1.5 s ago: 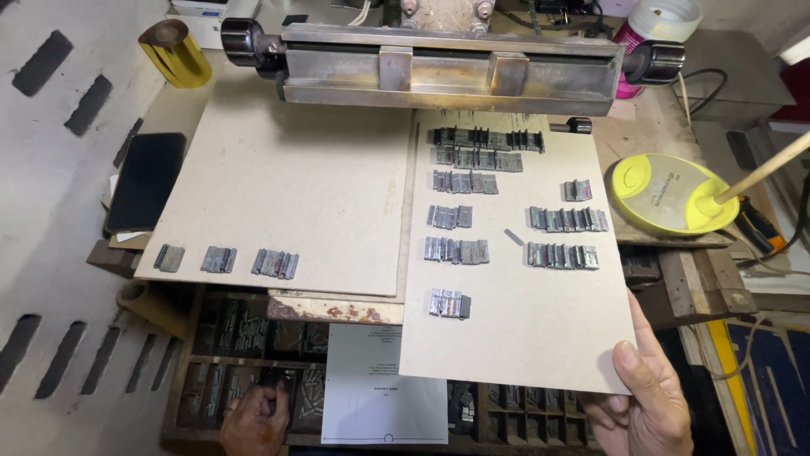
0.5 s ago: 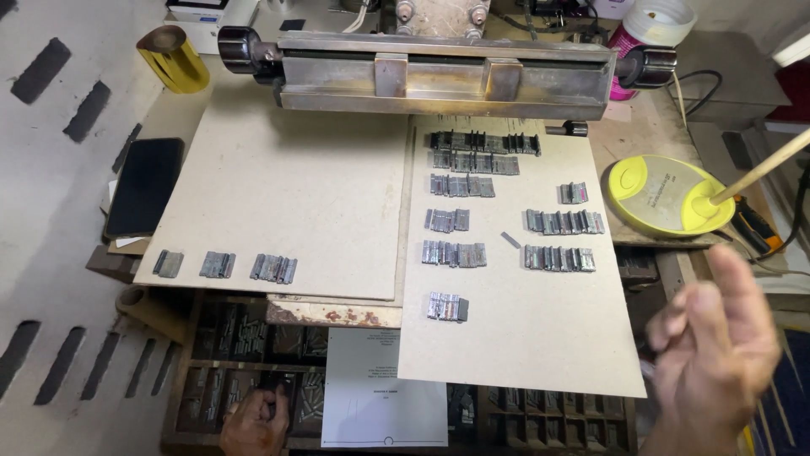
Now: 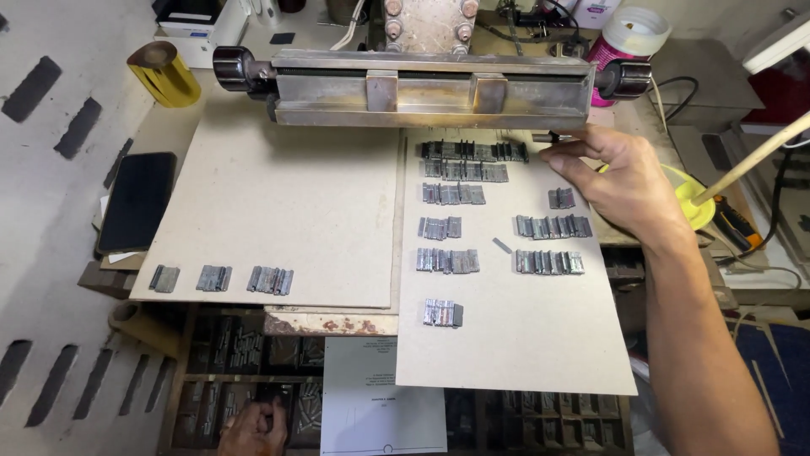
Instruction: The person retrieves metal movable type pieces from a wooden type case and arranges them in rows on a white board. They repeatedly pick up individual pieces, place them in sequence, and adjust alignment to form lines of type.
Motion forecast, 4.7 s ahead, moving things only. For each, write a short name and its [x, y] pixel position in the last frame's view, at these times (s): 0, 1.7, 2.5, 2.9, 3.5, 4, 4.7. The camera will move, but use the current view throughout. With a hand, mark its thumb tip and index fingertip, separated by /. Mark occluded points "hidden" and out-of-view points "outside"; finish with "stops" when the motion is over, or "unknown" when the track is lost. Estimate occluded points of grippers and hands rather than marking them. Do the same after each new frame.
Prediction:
left hand: [278, 402]/[274, 425] [278, 402]/[276, 416] [282, 397]/[279, 420] [282, 399]/[278, 423] [328, 423]/[310, 432] [405, 391]/[384, 404] [449, 231]/[462, 212]
right hand: [552, 162]/[540, 141] [588, 185]/[530, 124] [533, 160]/[528, 137] [529, 161]/[528, 130] [552, 162]/[540, 131] [544, 161]/[536, 134] [561, 155]/[556, 131]

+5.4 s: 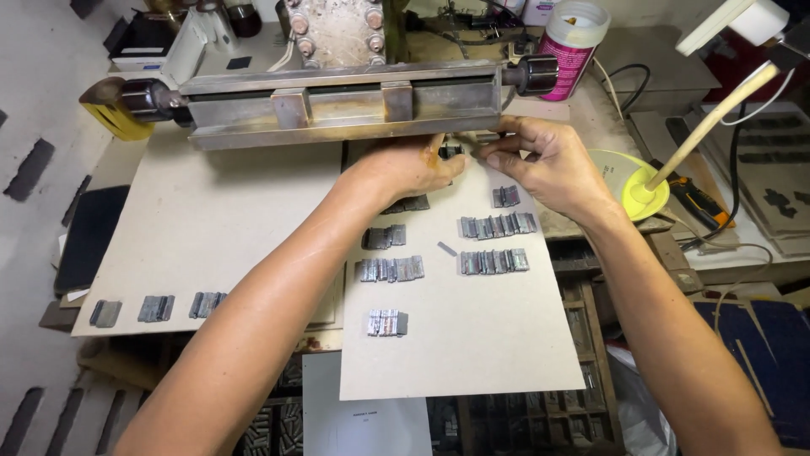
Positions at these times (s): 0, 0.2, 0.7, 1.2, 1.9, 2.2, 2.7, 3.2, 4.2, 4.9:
long dark row of metal type: hidden hidden hidden hidden [415, 152] [410, 152] [407, 151] [400, 152] stops
left hand: [403, 167]/[440, 149] [403, 169]/[444, 152] [403, 149]/[435, 138] [394, 157]/[431, 140] [365, 178]/[355, 196] [348, 182]/[361, 190] [346, 172]/[365, 173] [318, 190]/[336, 196] [304, 169]/[356, 168] [337, 177]/[349, 190]
right hand: [483, 161]/[479, 121] [484, 162]/[483, 124] [480, 161]/[473, 137] [501, 146]/[494, 104] [480, 155]/[459, 140] [480, 153]/[462, 123] [481, 154]/[465, 121] [464, 148]/[460, 133] [446, 156]/[437, 117] [442, 157]/[430, 117]

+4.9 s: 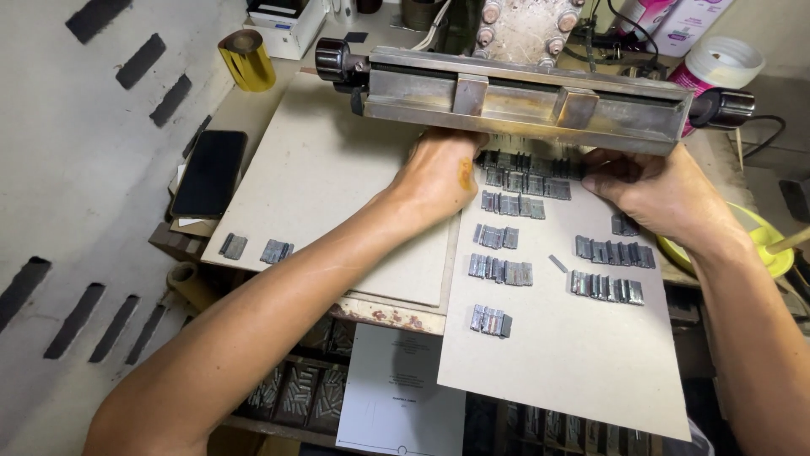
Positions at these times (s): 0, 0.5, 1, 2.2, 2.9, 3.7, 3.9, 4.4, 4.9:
left hand: [453, 174]/[466, 190] [459, 181]/[461, 185] [474, 162]/[463, 173] [430, 189]/[469, 188] [450, 178]/[458, 195] [490, 164]/[483, 157] [491, 166]/[479, 166] [506, 163]/[480, 165] [479, 172]/[468, 169]
right hand: [585, 181]/[577, 137] [582, 182]/[577, 135] [586, 182]/[580, 136] [587, 197]/[585, 192] [588, 195]/[586, 185] [559, 170]/[564, 171] [532, 165]/[585, 215] [513, 151]/[550, 188] [499, 159]/[521, 182]

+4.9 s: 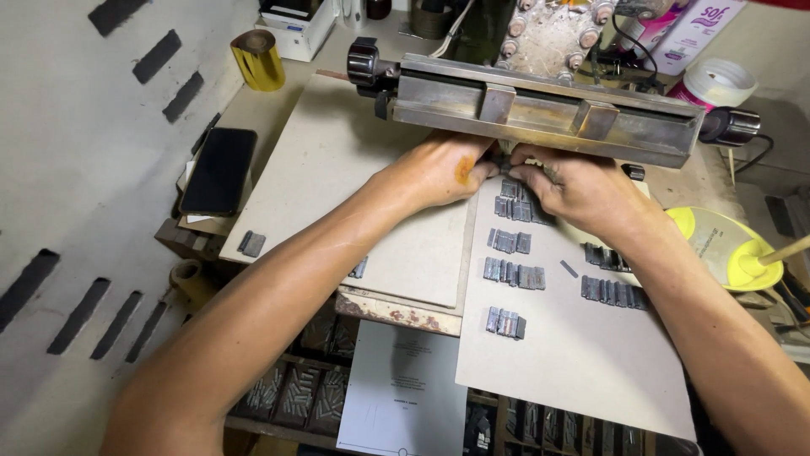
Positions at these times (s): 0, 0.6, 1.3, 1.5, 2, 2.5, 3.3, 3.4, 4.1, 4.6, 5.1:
short bunch of metal type: [501, 162] [437, 174] [386, 169] [387, 170] [387, 170] [387, 170] [387, 170] [387, 170] [388, 171] stops
narrow metal type piece: hidden hidden hidden hidden hidden hidden [411, 186] [413, 186] [400, 171] stops
left hand: [491, 179]/[479, 176] [439, 193]/[431, 181] [382, 181]/[403, 132] [380, 185]/[394, 139] [354, 182]/[376, 141] [355, 186]/[371, 154] [355, 182]/[374, 146] [356, 182]/[375, 145] [362, 178]/[387, 140] [369, 181]/[391, 144] [367, 167]/[402, 137]
right hand: [512, 166]/[532, 190] [467, 186]/[464, 182] [536, 184]/[522, 173] [519, 184]/[511, 177] [484, 192]/[476, 166] [419, 197]/[408, 170] [431, 193]/[417, 179] [429, 194]/[414, 175] [411, 183]/[396, 144] [434, 185]/[421, 156] [443, 198]/[440, 162]

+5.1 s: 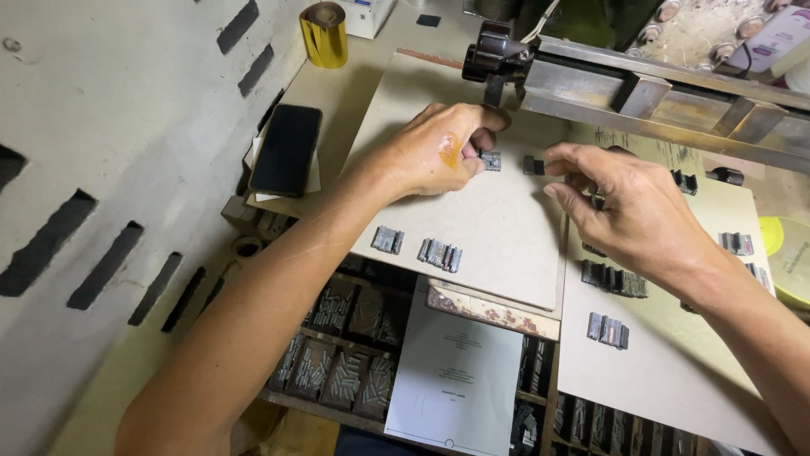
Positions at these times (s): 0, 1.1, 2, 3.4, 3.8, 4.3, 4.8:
short bunch of metal type: [487, 161] [487, 160] [473, 158] stops
left hand: [462, 156]/[499, 126] [484, 167]/[496, 140] [471, 164]/[496, 129] [466, 179]/[459, 152] [467, 179]/[468, 131] [465, 177]/[468, 118] [459, 178]/[466, 126]
right hand: [549, 194]/[547, 156] [559, 198]/[555, 161] [593, 189]/[585, 158] [505, 165]/[482, 115] [506, 169]/[490, 122] [570, 179]/[551, 153] [530, 177]/[515, 141]

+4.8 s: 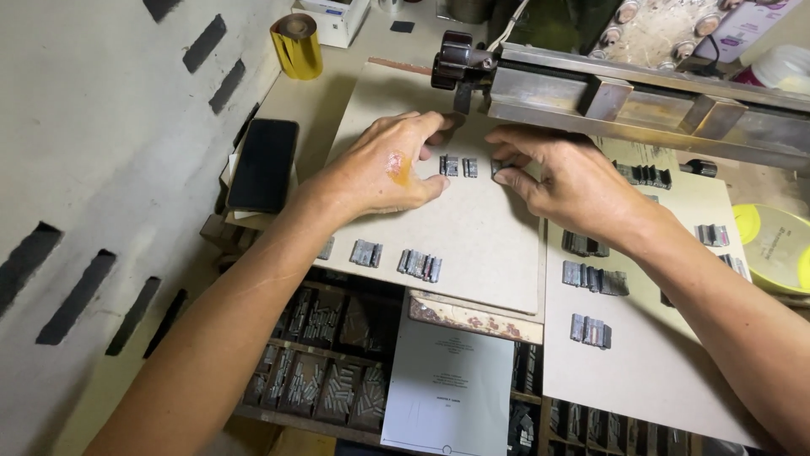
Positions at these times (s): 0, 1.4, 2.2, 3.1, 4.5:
small gray bunch of metal type: [497, 168] [481, 168] [481, 168] [458, 166] [476, 167]
narrow metal type piece: [470, 167] [470, 167] [470, 167] [452, 166] [466, 165]
right hand: [506, 180]/[489, 145] [544, 190]/[542, 174] [511, 204]/[496, 188] [463, 174]/[458, 158] [528, 182]/[524, 157]

